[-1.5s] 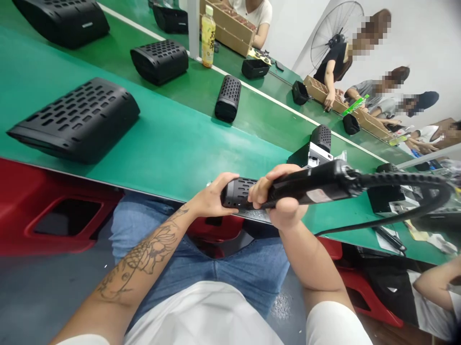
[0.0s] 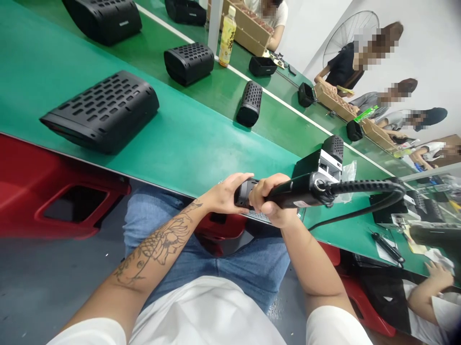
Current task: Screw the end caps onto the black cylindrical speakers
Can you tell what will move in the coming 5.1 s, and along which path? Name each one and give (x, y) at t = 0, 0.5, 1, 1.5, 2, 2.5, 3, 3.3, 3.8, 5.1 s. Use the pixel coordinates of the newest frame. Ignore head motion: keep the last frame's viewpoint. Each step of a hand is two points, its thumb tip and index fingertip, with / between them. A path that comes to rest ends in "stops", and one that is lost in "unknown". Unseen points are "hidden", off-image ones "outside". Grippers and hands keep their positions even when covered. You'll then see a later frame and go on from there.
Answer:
black electric screwdriver: (297, 192) (421, 181) (370, 183) (411, 217) (398, 231) (365, 218) (360, 220) (379, 180) (390, 201) (333, 207)
black cylindrical speaker: (256, 196) (282, 127) (305, 134) stops
black cylindrical speaker: (249, 103) (249, 103) (249, 103) (256, 130) (260, 198) stops
left hand: (248, 213)/(254, 177) (269, 146)/(255, 125) (274, 126)/(262, 98) (241, 148)/(234, 118) (234, 208)/(244, 178) (234, 209)/(244, 179) (234, 209)/(244, 178) (237, 208)/(244, 178) (238, 213)/(245, 176) (243, 214)/(247, 178)
right hand: (256, 215)/(261, 200) (419, 167)/(394, 169) (358, 173)/(354, 179) (405, 210)/(383, 202) (383, 228)/(365, 213) (336, 218)/(335, 216) (334, 223)/(332, 219) (376, 171)/(365, 176) (398, 196)/(373, 188) (302, 214)/(300, 205)

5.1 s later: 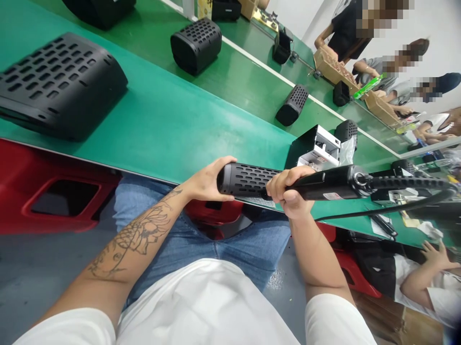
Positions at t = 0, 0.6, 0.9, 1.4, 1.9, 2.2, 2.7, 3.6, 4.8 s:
black electric screwdriver: (322, 185) (377, 158) (366, 163) (350, 181) (350, 190) (350, 197) (338, 217) (333, 243) (303, 189)
left hand: (233, 199)/(237, 161) (236, 193)/(238, 159) (235, 193)/(238, 158) (236, 195)/(240, 156) (239, 197)/(243, 153) (238, 198)/(243, 161) (253, 214)/(254, 213) (243, 203)/(243, 208) (234, 198)/(241, 160)
right hand: (286, 194)/(289, 186) (372, 140)/(361, 151) (359, 149)/(351, 157) (357, 204)/(313, 168) unknown

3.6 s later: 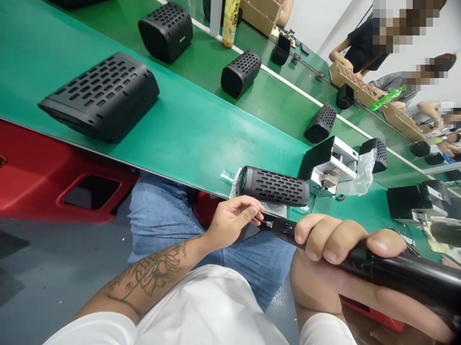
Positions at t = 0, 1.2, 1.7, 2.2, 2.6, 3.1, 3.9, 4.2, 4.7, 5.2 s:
black electric screwdriver: (367, 262) (333, 202) (338, 199) (343, 197) (402, 173) (426, 200) (375, 193) (371, 191) (402, 175) (428, 198)
black cylindrical speaker: (273, 187) (268, 187) (268, 186) (271, 185) (277, 194) (266, 179) (267, 180) (266, 180) (272, 183) (273, 185)
left hand: (262, 210)/(260, 216) (248, 204)/(257, 167) (250, 203)/(259, 170) (255, 208)/(249, 171) (269, 246)/(285, 241) (269, 197)/(288, 171) (266, 198)/(289, 172) (266, 196)/(288, 172) (274, 203)/(290, 174) (249, 198)/(254, 160)
right hand: (443, 338)/(371, 244) (329, 222)/(296, 190) unknown

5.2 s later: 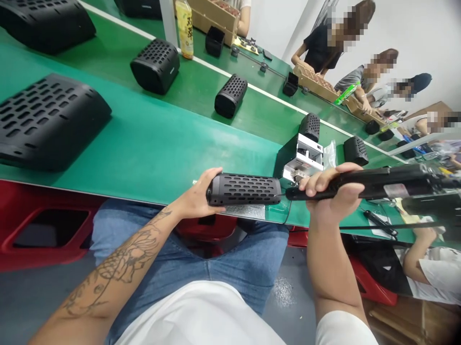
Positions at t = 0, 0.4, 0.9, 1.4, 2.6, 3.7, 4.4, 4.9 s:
black electric screwdriver: (360, 184) (305, 184) (296, 185) (294, 186) (271, 181) (268, 176) (347, 166) (363, 176)
black cylindrical speaker: (244, 190) (237, 189) (235, 189) (237, 191) (230, 193) (233, 194) (286, 107) (285, 120)
black cylindrical speaker: (230, 96) (230, 96) (230, 96) (230, 96) (230, 96) (230, 96) (230, 96) (254, 101)
left hand: (223, 207)/(222, 168) (223, 207)/(223, 170) (224, 208)/(224, 169) (225, 207)/(223, 168) (227, 209)/(225, 171) (220, 210)/(222, 173) (278, 134)/(265, 114) (254, 115)/(238, 99)
right hand: (355, 182)/(334, 172) (281, 191)/(281, 185) (263, 199)/(271, 190) (260, 202)/(268, 190) (254, 200)/(250, 173) (255, 196)/(251, 175) (332, 163)/(329, 164) (345, 171)/(348, 166)

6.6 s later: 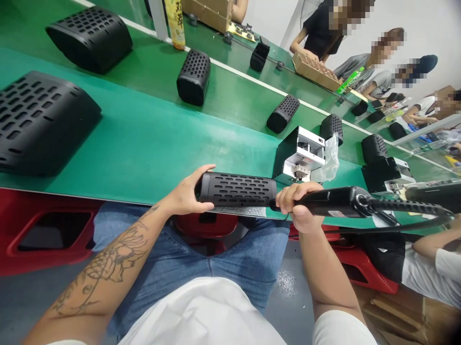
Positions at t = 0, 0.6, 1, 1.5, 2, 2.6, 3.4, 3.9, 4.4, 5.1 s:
black electric screwdriver: (326, 202) (359, 158) (353, 159) (338, 206) (296, 201) (339, 171) (338, 203) (249, 193) (252, 196) (345, 159)
left hand: (210, 204)/(214, 167) (213, 205)/(212, 164) (218, 209)/(211, 163) (221, 210)/(215, 166) (223, 212)/(218, 168) (222, 209)/(216, 172) (226, 211)/(221, 170) (229, 213)/(224, 170) (229, 211)/(223, 171) (243, 225)/(273, 215)
right hand: (293, 213)/(296, 204) (355, 142)/(347, 150) (338, 149)/(334, 156) (321, 214)/(307, 191) (256, 212)/(269, 201) (317, 173)/(302, 168) (338, 224)/(303, 185) (209, 220)/(228, 196) (205, 228)/(225, 203) (333, 147)/(330, 154)

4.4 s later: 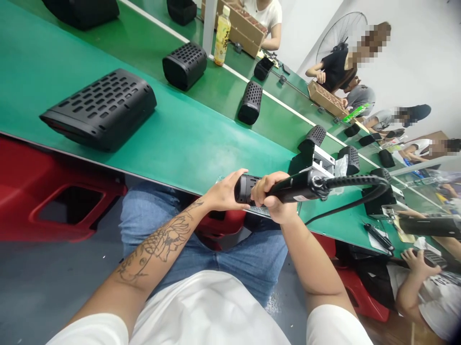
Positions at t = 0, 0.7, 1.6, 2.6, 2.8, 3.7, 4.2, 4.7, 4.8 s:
black electric screwdriver: (294, 188) (355, 176) (358, 182) (383, 218) (365, 209) (349, 203) (356, 176) (369, 197) (359, 193)
left hand: (249, 207)/(247, 171) (258, 222)/(288, 215) (261, 204)/(271, 180) (260, 206)/(272, 181) (260, 207)/(273, 181) (262, 207)/(272, 181) (264, 202)/(273, 179) (244, 201)/(248, 168) (244, 201)/(249, 168)
right hand: (260, 205)/(265, 193) (347, 164)/(342, 170) (354, 171)/(350, 176) (371, 220)/(354, 204) (349, 209)/(339, 199) (324, 208)/(322, 204) (347, 163)/(344, 170) (376, 206)/(344, 185) (358, 205)/(330, 186)

